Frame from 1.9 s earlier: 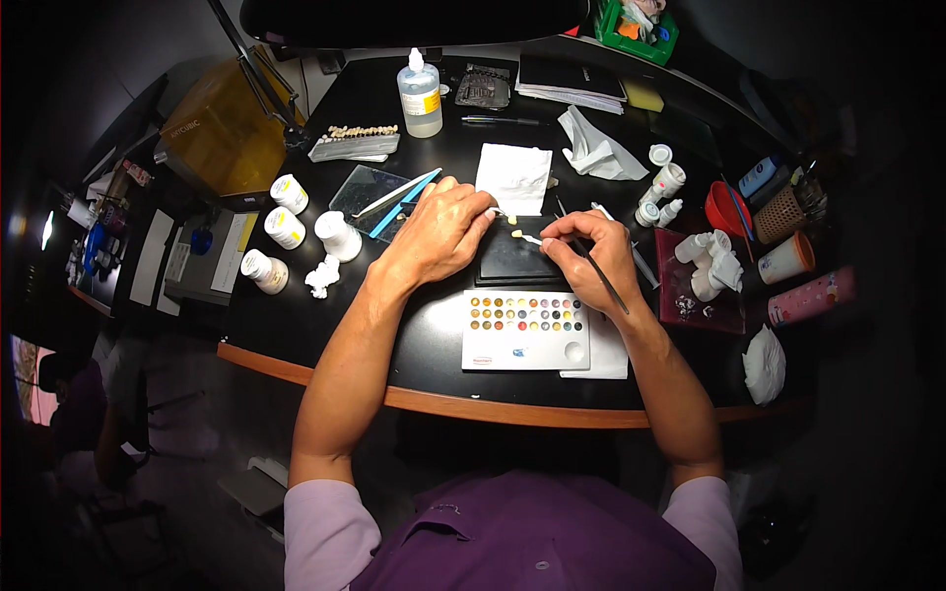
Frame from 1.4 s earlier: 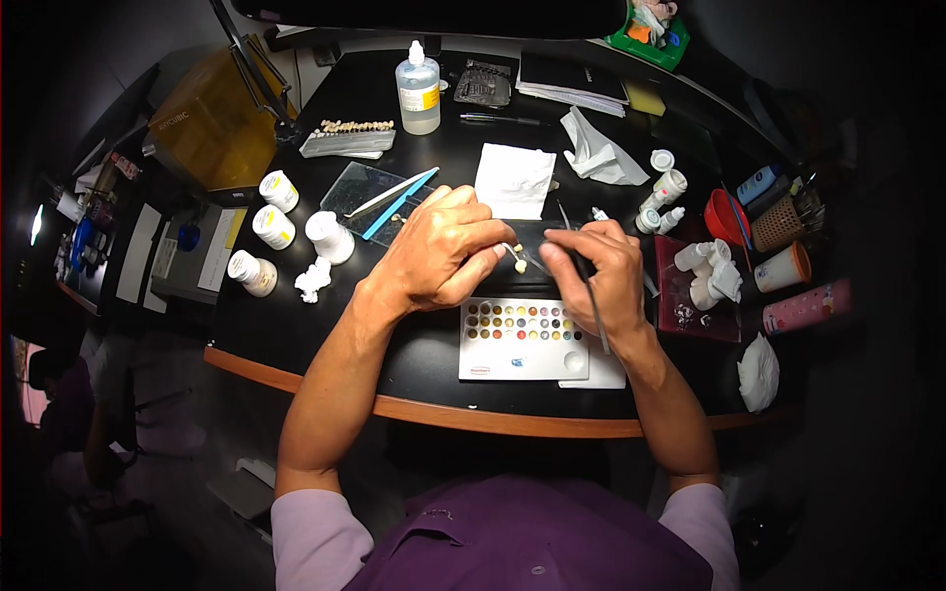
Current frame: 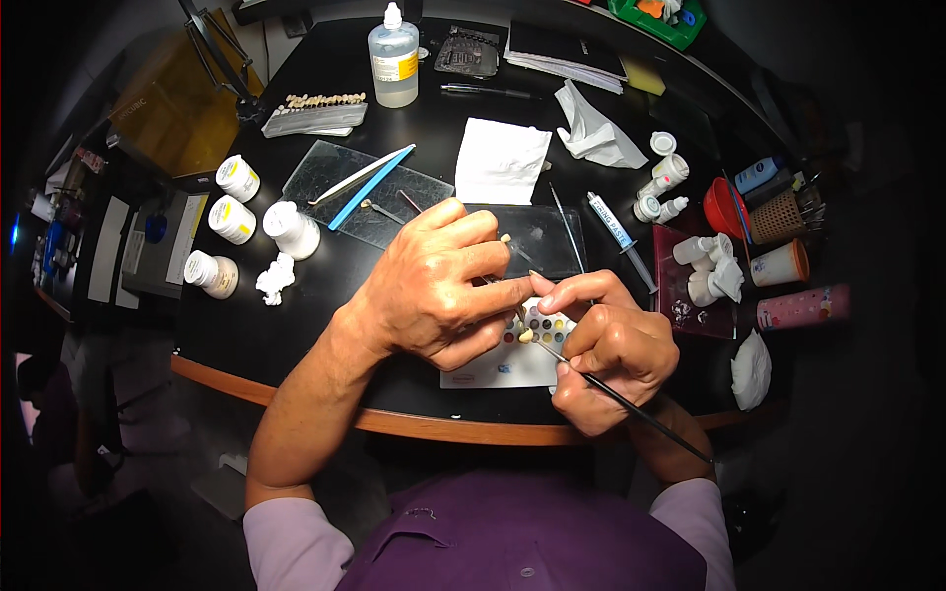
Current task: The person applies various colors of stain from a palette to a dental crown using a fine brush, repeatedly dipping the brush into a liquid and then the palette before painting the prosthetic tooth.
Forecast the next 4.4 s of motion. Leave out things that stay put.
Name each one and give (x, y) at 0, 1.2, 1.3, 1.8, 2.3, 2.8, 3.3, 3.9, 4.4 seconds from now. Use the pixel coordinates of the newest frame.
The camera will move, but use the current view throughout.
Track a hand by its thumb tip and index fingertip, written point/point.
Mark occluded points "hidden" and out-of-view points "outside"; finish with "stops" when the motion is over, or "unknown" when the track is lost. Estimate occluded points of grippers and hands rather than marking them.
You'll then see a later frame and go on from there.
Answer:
fine black-handled brush: (621, 400) (620, 406) (620, 406) (621, 402) (619, 404) (593, 402) (651, 375) (680, 387) (668, 382)
curved metal tweezers: (513, 303) (516, 311) (516, 311) (516, 311) (517, 311) (514, 306) (488, 253) (496, 250) (267, 285)
ivory dental crown: (526, 335) (526, 339) (526, 339) (526, 339) (525, 338) (524, 332) (508, 278) (517, 274) (293, 284)
left hand: (488, 320)/(526, 285) (489, 323)/(516, 288) (489, 324)/(516, 289) (488, 323)/(514, 290) (489, 323)/(518, 286) (492, 312)/(501, 290) (474, 256)/(488, 233) (484, 259)/(486, 238) (282, 280)/(272, 261)
right hand: (561, 357)/(590, 365) (560, 360)/(593, 365) (559, 359)/(592, 365) (561, 358)/(593, 364) (556, 362)/(586, 367) (544, 369)/(552, 371) (623, 349)/(630, 347) (639, 367)/(645, 368) (652, 366)/(656, 361)

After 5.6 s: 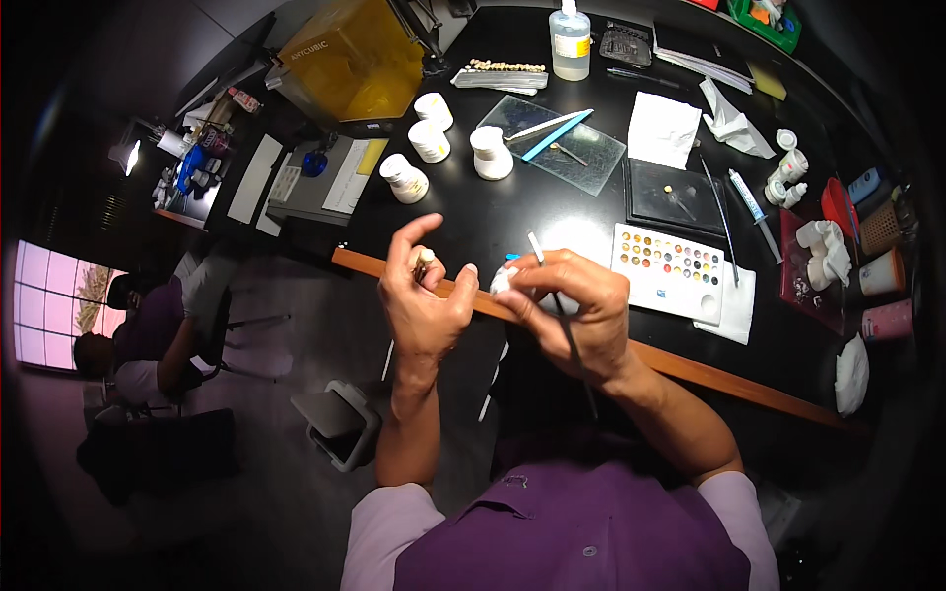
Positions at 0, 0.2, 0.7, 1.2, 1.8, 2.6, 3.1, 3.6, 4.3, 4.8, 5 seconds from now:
fine black-handled brush: (566, 328) (533, 337) (545, 332) (552, 330) (554, 340) (673, 296) (749, 382) (765, 377) (774, 295) (755, 353) (755, 352)
curved metal tweezers: (421, 270) (426, 272) (440, 265) (450, 257) (457, 252) (453, 242) (668, 184) (662, 170) (639, 164) (641, 177) (640, 177)
ivory dental crown: (427, 256) (436, 263) (455, 258) (465, 251) (479, 251) (475, 233) (691, 192) (683, 187) (660, 187) (660, 201) (658, 202)
small crumpled white tissue wad: (504, 279) (479, 306) (492, 292) (504, 282) (500, 291) (552, 263) stops
left hand: (478, 263)/(447, 217) (485, 266)/(414, 204) (498, 267)/(424, 200) (502, 259)/(429, 193) (508, 253)/(421, 183) (475, 255)/(457, 206) (660, 184)/(656, 178) (654, 172)/(657, 163) (618, 165)/(615, 159) (622, 178)/(625, 169) (622, 180)/(623, 171)
right hand: (500, 295)/(512, 279) (486, 313)/(486, 304) (504, 294)/(503, 290) (509, 284)/(515, 276) (509, 294)/(521, 288) (666, 302)/(672, 271) (739, 350)/(740, 338) (745, 345)/(752, 340) (743, 287)/(746, 281) (727, 334)/(731, 328) unknown

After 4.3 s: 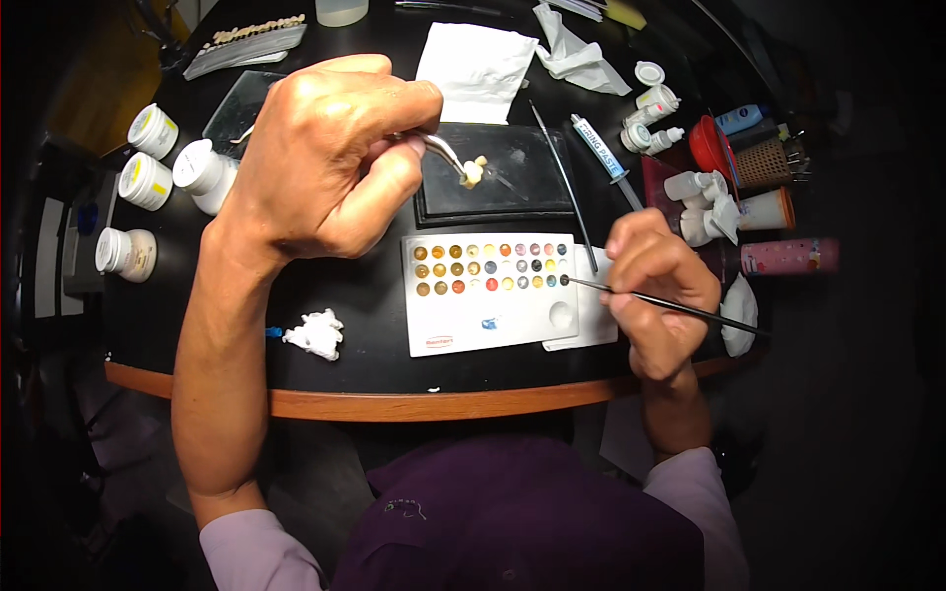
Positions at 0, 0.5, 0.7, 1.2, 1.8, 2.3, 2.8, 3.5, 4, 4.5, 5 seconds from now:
fine black-handled brush: (665, 304) (635, 354) (634, 354) (634, 353) (632, 354) (656, 330) (644, 324) (633, 358) (639, 357) (648, 358) (638, 361)
curved metal tweezers: (430, 140) (436, 158) (435, 159) (437, 158) (438, 158) (479, 184) (506, 220) (511, 244) (509, 244) (509, 242) (500, 226)
ivory dental crown: (471, 173) (472, 190) (470, 192) (473, 189) (476, 192) (504, 219) (524, 259) (526, 280) (525, 282) (525, 279) (516, 260)
left hand: (392, 150)/(388, 140) (403, 168)/(408, 149) (405, 171)/(405, 154) (406, 171)/(408, 151) (404, 172)/(414, 148) (439, 193)/(473, 169) (477, 231)/(515, 199) (480, 250)/(519, 217) (471, 253)/(518, 215) (469, 248)/(525, 212) (455, 230)/(511, 190)
right hand: (616, 295)/(620, 289) (592, 335)/(597, 329) unknown

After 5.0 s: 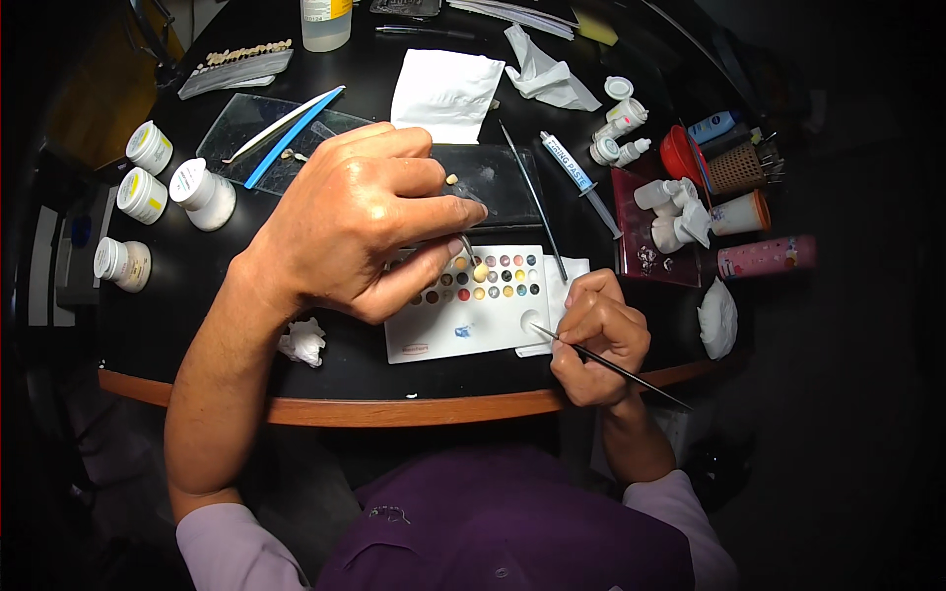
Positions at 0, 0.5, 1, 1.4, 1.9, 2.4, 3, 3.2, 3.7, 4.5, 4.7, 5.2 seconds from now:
fine black-handled brush: (609, 365) (602, 368) (514, 235) (487, 207) (487, 210) (497, 201) (591, 299) (586, 323) (579, 362) stops
curved metal tweezers: (464, 241) (460, 235) (401, 140) (401, 132) (404, 139) (409, 139) (437, 219) (445, 235) (452, 251) stops
ivory dental crown: (480, 272) (477, 269) (433, 161) (438, 167) (441, 175) (446, 175) (452, 250) (460, 266) (468, 286) stops
left hand: (423, 246)/(472, 207) (419, 237)/(467, 204) (361, 146)/(397, 110) (358, 142)/(391, 105) (361, 154)/(394, 116) (363, 159)/(392, 119) (400, 224)/(438, 191) (409, 239)/(453, 206) (414, 261)/(454, 226) (419, 255)/(451, 228) (420, 256)/(453, 229) (418, 259)/(448, 237)
right hand: (560, 339)/(571, 338) (555, 337)/(566, 338) (443, 265)/(447, 257) (422, 258)/(431, 252) (416, 264)/(425, 260) (428, 254)/(435, 249) (524, 274)/(541, 264) (514, 293)/(530, 285) (497, 313)/(520, 317) (493, 314)/(516, 318) (494, 319)/(516, 320) (499, 316)/(524, 317)

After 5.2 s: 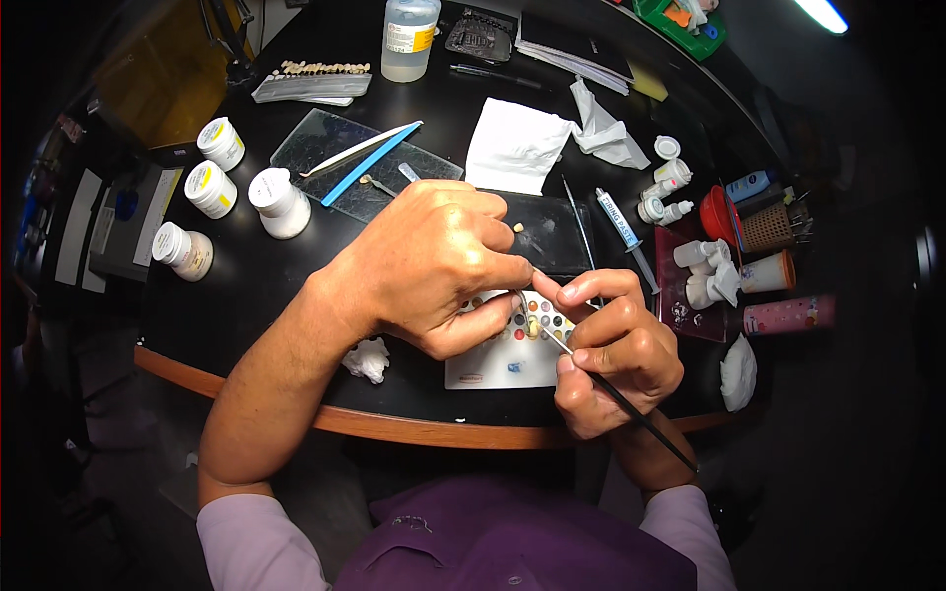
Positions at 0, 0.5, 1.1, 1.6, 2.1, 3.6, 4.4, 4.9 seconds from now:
left hand: (488, 296)/(517, 280) (491, 298)/(520, 279) (488, 296)/(516, 280) (486, 296)/(512, 279) (491, 296)/(514, 278) (490, 294)/(517, 272) (489, 299)/(539, 274) (488, 299)/(538, 276)

